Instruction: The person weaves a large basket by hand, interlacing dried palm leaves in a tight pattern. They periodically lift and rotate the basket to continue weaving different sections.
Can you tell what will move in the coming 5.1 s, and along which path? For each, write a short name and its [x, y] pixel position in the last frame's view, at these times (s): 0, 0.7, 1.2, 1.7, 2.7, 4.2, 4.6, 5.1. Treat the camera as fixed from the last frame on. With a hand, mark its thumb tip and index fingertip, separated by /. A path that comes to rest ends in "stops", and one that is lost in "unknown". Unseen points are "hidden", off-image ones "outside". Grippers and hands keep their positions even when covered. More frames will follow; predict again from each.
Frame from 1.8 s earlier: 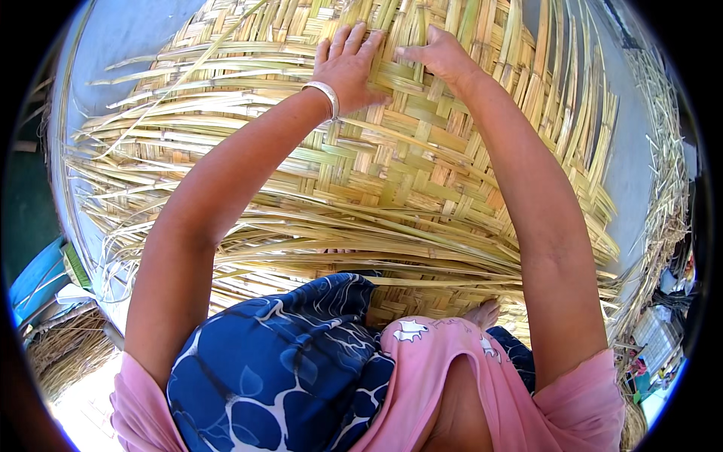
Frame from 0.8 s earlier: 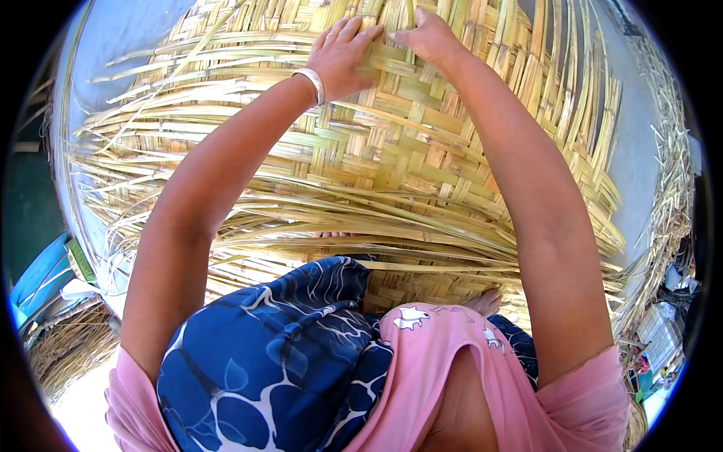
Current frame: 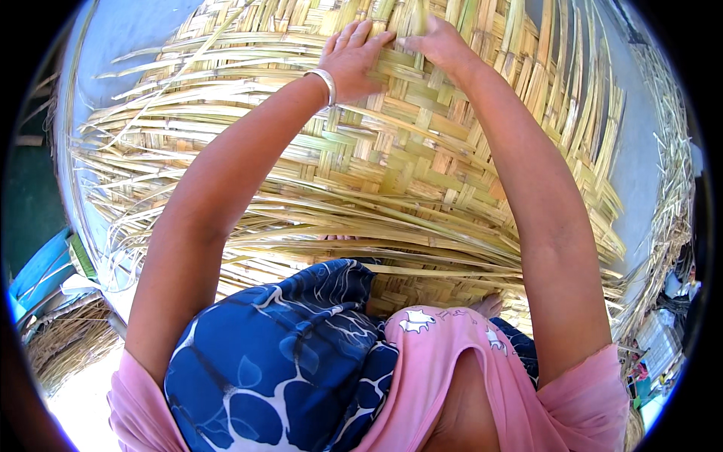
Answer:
left hand: [383, 82]/[393, 31] [384, 80]/[391, 32] [390, 80]/[392, 29] [369, 137]/[366, 76] [366, 137]/[367, 79] [368, 135]/[371, 79] stops
right hand: [402, 43]/[407, 30] [400, 43]/[403, 31] [401, 41]/[412, 28] [398, 45]/[413, 33] [400, 43]/[411, 27] [404, 40]/[422, 21] [403, 41]/[414, 24] [399, 41]/[414, 22]

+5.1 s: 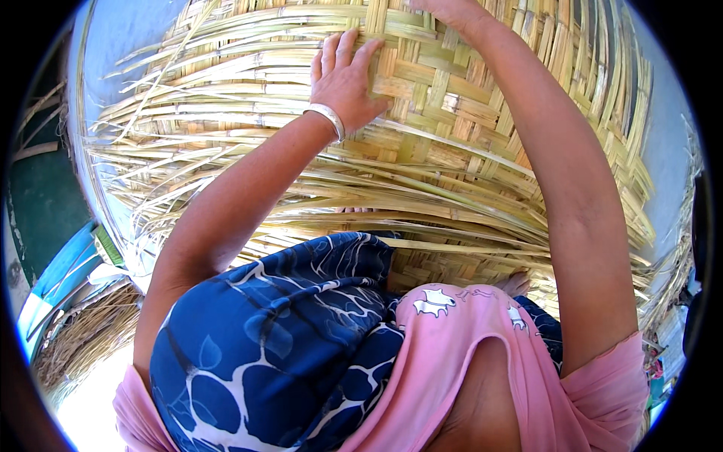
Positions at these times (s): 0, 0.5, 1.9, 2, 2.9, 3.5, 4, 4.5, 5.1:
long yellow-green palm strip: [188, 36] [188, 36] [188, 36] [188, 36] [188, 36] [188, 36] [188, 36] [188, 36] outside
left hand: [386, 97]/[379, 40] [388, 98]/[385, 38] [388, 97]/[371, 41] [387, 97]/[371, 41] [400, 49]/[372, 32] [399, 48]/[376, 32] [389, 35]/[372, 27] outside outside
right hand: [408, 2]/outside outside [413, 1]/outside [414, 1]/outside outside outside outside outside outside

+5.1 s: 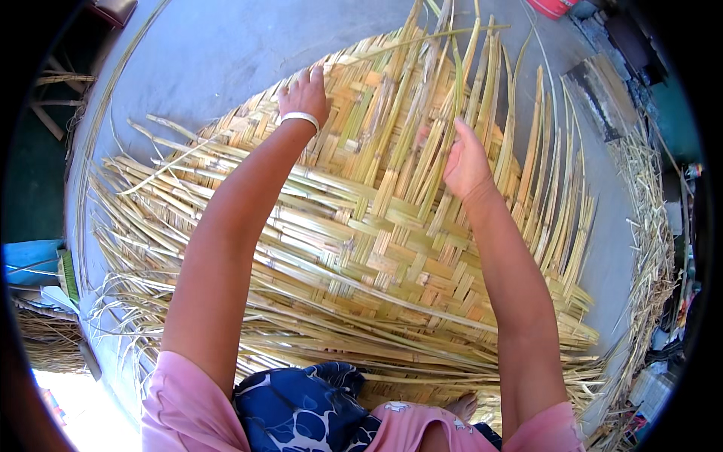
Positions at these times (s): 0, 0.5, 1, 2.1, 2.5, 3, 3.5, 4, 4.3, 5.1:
long yellow-green palm strip: [307, 75] [333, 108] [359, 151] [403, 194] [416, 208] [420, 197] [451, 208] [466, 220] [450, 218] [438, 228]
left hand: [327, 96]/[318, 70] [340, 104]/[343, 108] [379, 119]/[387, 122] [358, 151]/[351, 151] [341, 140]/[336, 139] [314, 144]/[313, 142] [325, 148]/[324, 148] [341, 151]/[331, 146] [345, 150]/[342, 145] [363, 198]/[377, 177]
right hand: [458, 120]/[434, 119] [451, 118]/[424, 125] [421, 114]/[398, 123] [508, 196]/[500, 192] [515, 186]/[503, 180] [496, 213]/[483, 207] [503, 221]/[493, 216] [522, 231]/[510, 226] [491, 218]/[484, 211] [482, 220]/[478, 211]

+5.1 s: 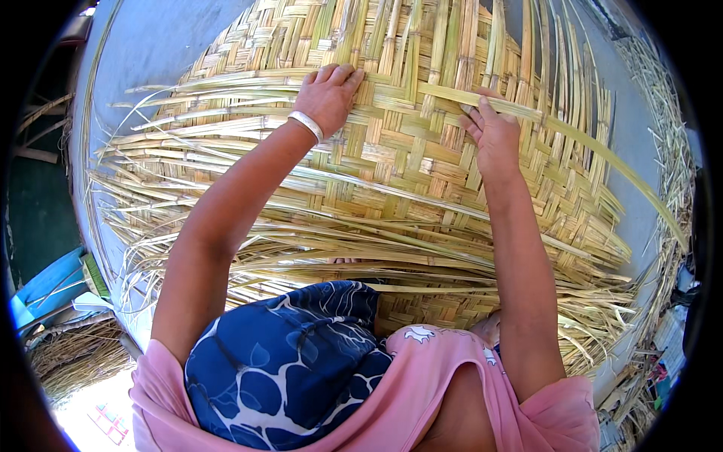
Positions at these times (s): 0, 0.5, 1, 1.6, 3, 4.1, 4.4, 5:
long yellow-green palm strip: [423, 88] [422, 88] [420, 89] [404, 104] [417, 93] [406, 98] [407, 94] [427, 89]
left hand: [349, 94]/[360, 70] [369, 94]/[357, 69] [366, 94]/[357, 67] [413, 47]/[412, 37] [429, 27]/[419, 16] [382, 49]/[372, 27] [387, 106]/[380, 75] [391, 107]/[394, 87]
right hand: [485, 98]/[479, 90] [479, 106]/[466, 109] [439, 112]/[431, 98] [418, 103]/[430, 101] [423, 72]/[430, 73] [418, 68]/[431, 73] [440, 93]/[447, 94] [580, 159]/[563, 149]

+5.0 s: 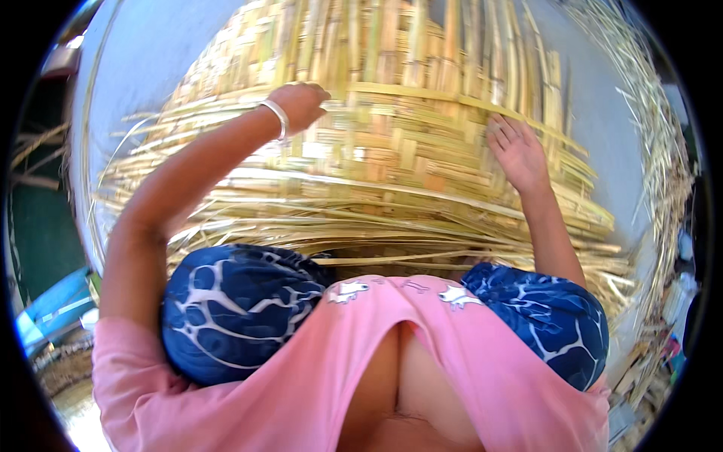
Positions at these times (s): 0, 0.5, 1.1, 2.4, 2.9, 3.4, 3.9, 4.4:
long yellow-green palm strip: [356, 88] [416, 86] [376, 61] [383, 65] [400, 81] [406, 96] [479, 108] [464, 84]
left hand: [325, 110]/[328, 92] [393, 93]/[381, 91] [383, 76]/[363, 84] [385, 76]/[369, 81] [384, 89]/[387, 85] [375, 94]/[384, 90] [474, 113]/[470, 101] [470, 94]/[455, 91]
right hand: [524, 123]/[505, 117] [522, 69]/[501, 71] [450, 33]/[458, 36] [435, 60]/[435, 62] [460, 59]/[455, 55] [480, 111]/[477, 107] [542, 131]/[529, 128] [492, 80]/[493, 79]

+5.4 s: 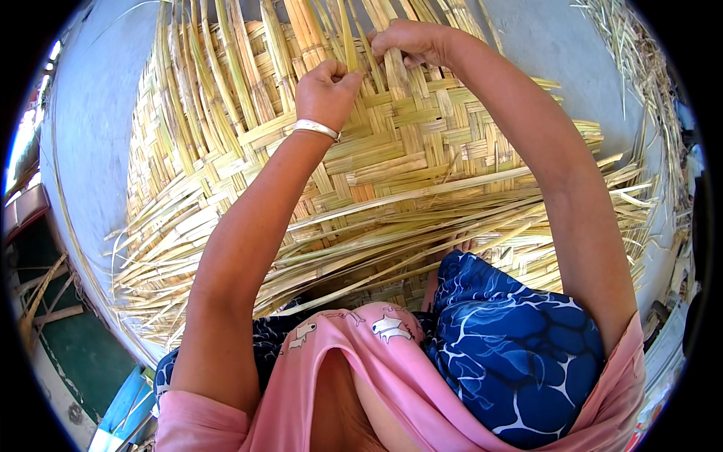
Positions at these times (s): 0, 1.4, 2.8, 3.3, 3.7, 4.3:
long yellow-green palm strip: [351, 66] [365, 87] [418, 60] [421, 57] [410, 53] [429, 63]
left hand: [358, 74]/[348, 81] [359, 99]/[357, 85] [423, 68]/[409, 70] [426, 67]/[410, 70] [417, 61]/[404, 68] [429, 71]/[415, 69]
right hand: [373, 53]/[378, 57] [429, 72]/[428, 66] [453, 32]/[451, 37] [445, 33]/[447, 37] [432, 39]/[436, 30] [468, 30]/[459, 28]

